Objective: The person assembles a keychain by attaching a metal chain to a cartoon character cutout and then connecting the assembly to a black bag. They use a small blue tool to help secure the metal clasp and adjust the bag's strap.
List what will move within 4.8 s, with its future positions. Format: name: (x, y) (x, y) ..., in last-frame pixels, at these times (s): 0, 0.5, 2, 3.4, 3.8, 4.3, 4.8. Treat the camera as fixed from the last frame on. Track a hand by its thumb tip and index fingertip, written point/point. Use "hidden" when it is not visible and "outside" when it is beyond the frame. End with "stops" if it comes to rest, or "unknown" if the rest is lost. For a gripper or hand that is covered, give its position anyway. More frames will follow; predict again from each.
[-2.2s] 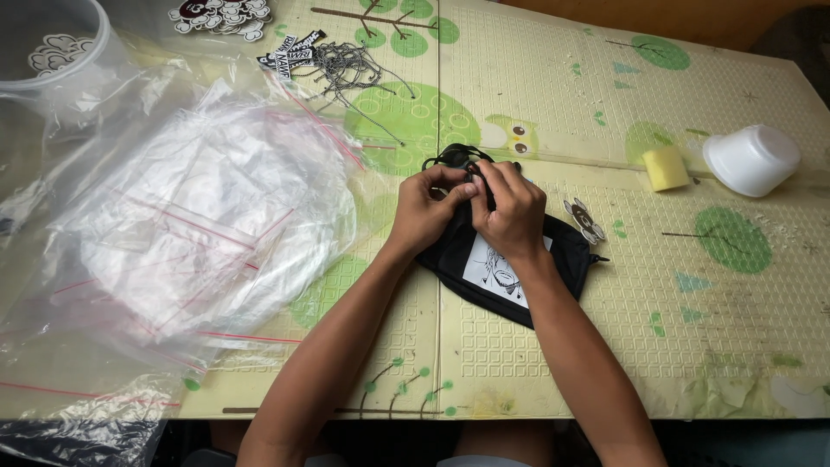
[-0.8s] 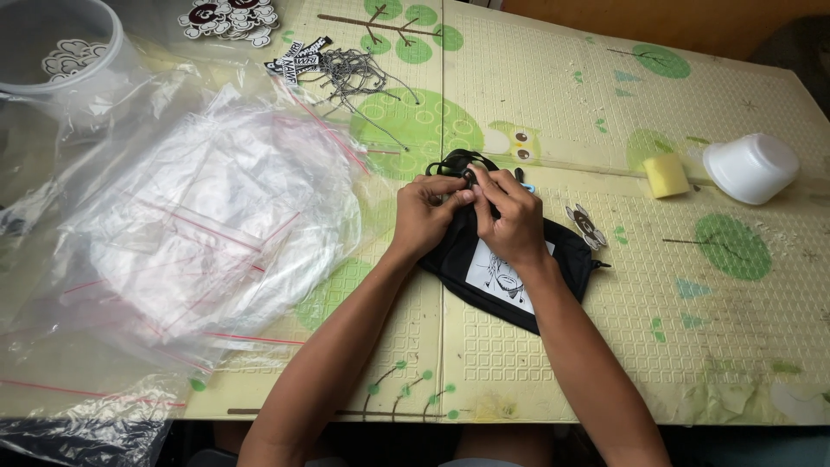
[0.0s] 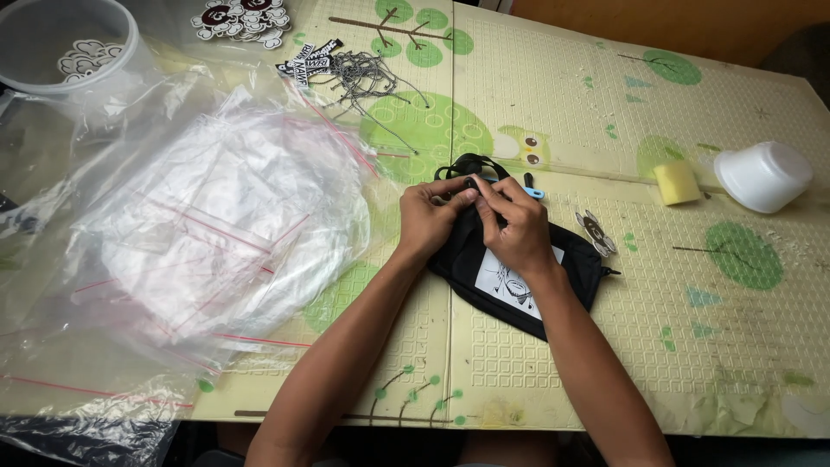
right hand: (480, 197)/(473, 177) (488, 193)/(482, 173) (491, 191)/(485, 175) (492, 193)/(484, 176) (490, 192)/(482, 173) (491, 194)/(483, 176) (495, 187)/(497, 176)

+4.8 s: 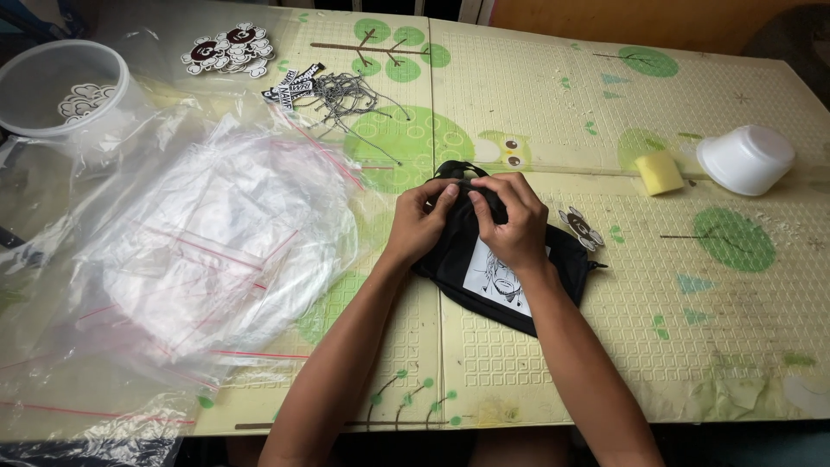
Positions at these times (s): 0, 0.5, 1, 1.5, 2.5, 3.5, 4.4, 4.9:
black bag with white portrait patch: (499, 274) (498, 272) (495, 271) (495, 271) (495, 271) (443, 244) (435, 241) (434, 241)
black shoulder strap: (458, 175) (461, 175) (493, 179) (511, 189) (516, 166) (487, 193) (484, 191) (492, 200)
left hand: (454, 185)/(464, 181) (459, 184)/(467, 189) (445, 178)/(438, 189) (433, 170)/(427, 174) (447, 171)/(440, 204) (303, 159)/(328, 192) (306, 167)/(321, 194) (286, 171)/(313, 195)
right hand: (472, 190)/(473, 179) (481, 185)/(475, 187) (541, 168)/(535, 170) (614, 174)/(581, 164) (526, 177)/(579, 136) (679, 195)/(633, 163) (645, 171)/(598, 183) (695, 177)/(656, 203)

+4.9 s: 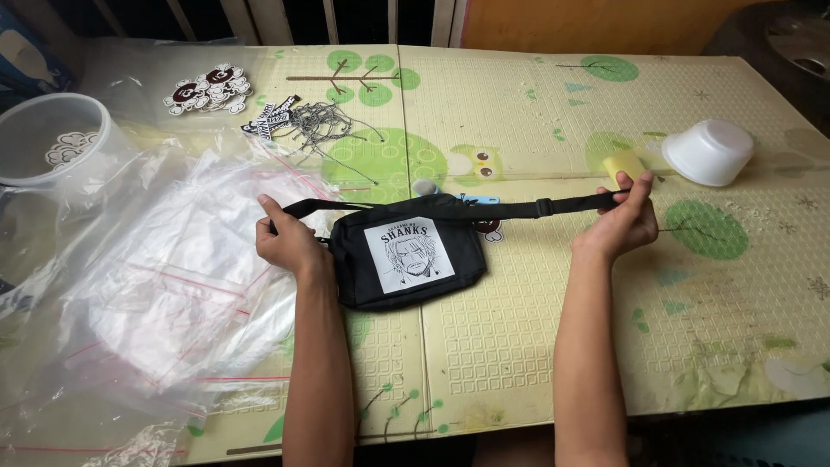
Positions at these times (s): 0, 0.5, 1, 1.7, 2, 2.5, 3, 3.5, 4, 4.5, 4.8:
black shoulder strap: (460, 210) (469, 217) (465, 235) (464, 236) (453, 259) (452, 269) (442, 271) stops
left hand: (262, 199)/(290, 220) (248, 213)/(278, 226) (311, 180)/(330, 207) (450, 238)/(449, 212) (437, 229)/(440, 213) (448, 250)/(462, 216) (469, 195)/(470, 187) (460, 194)/(460, 189) (469, 195)/(471, 193) stops
right hand: (648, 173)/(616, 200) (673, 211)/(683, 204) (636, 182)/(680, 173) (487, 197)/(477, 189) (475, 194)/(495, 197) (471, 204)/(473, 196) (477, 188)/(472, 185) (495, 180)/(478, 177) (488, 186)/(479, 190) (491, 180)/(480, 192) (496, 180)/(485, 185)

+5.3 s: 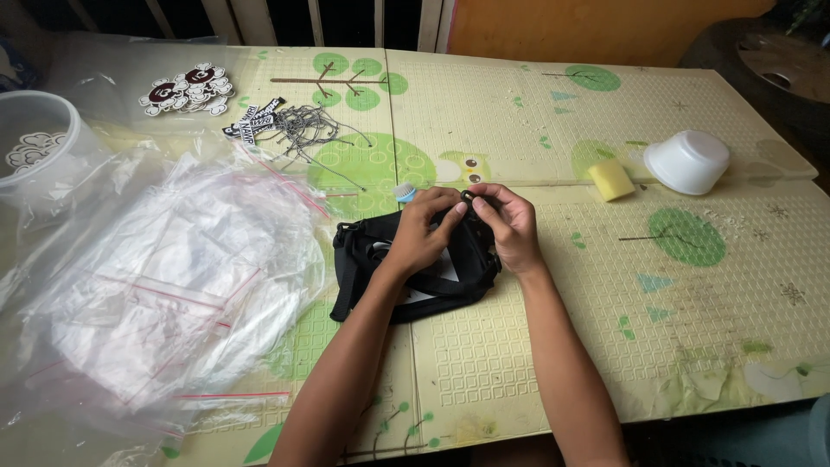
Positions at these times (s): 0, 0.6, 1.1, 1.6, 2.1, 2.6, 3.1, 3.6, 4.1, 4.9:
black bag with white portrait patch: (416, 262) (416, 263) (417, 263) (417, 263) (418, 263) (406, 252) (403, 253) (408, 256) (416, 236) (395, 185)
black shoulder strap: (434, 285) (433, 287) (434, 288) (434, 288) (437, 289) (441, 293) (443, 294) (439, 296) (459, 304) (461, 285)
left hand: (464, 205)/(470, 205) (454, 201)/(459, 210) (454, 204)/(457, 210) (456, 201)/(460, 208) (470, 211)/(469, 216) (463, 210)/(477, 188) (474, 249)/(411, 192) (471, 261)/(447, 200) (481, 258)/(458, 190) (450, 239)/(456, 183)
right hand: (474, 202)/(470, 191) (466, 204)/(466, 191) (467, 205)/(469, 197) (476, 200)/(470, 179) (475, 202)/(473, 184) (535, 183)/(536, 167) (460, 211)/(479, 186) (475, 212)/(475, 204) (485, 188)/(496, 189) (466, 204)/(475, 200)

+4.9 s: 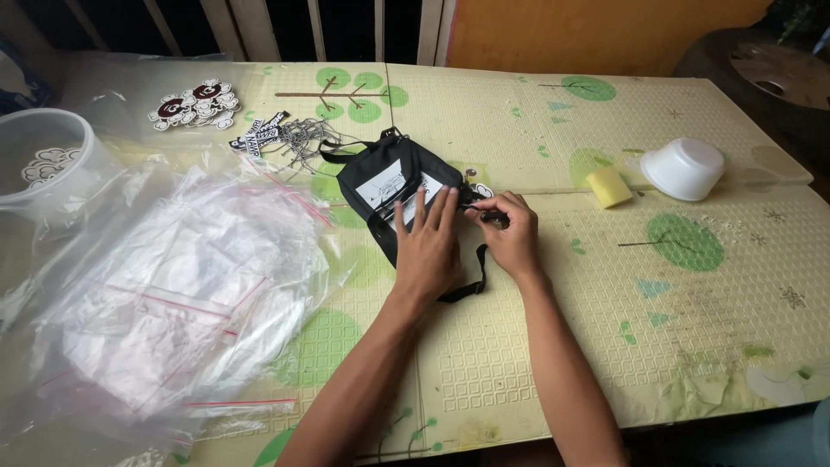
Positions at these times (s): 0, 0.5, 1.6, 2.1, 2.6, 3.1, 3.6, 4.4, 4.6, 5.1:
black bag with white portrait patch: (396, 195) (385, 201) stops
left hand: (450, 247)/(455, 191) (444, 210)/(440, 208) (448, 217)/(446, 209) (454, 216)/(454, 211) (452, 214)/(451, 209) (455, 217)/(454, 211) (454, 216)/(454, 211) (460, 229)/(459, 213) (454, 218)/(454, 207) (458, 217)/(456, 210)
right hand: (466, 212)/(474, 208) (468, 217)/(497, 186) (469, 211)/(470, 213) (471, 213)/(468, 200) (465, 215)/(461, 210) (474, 212)/(468, 208) (472, 212)/(466, 202) stops

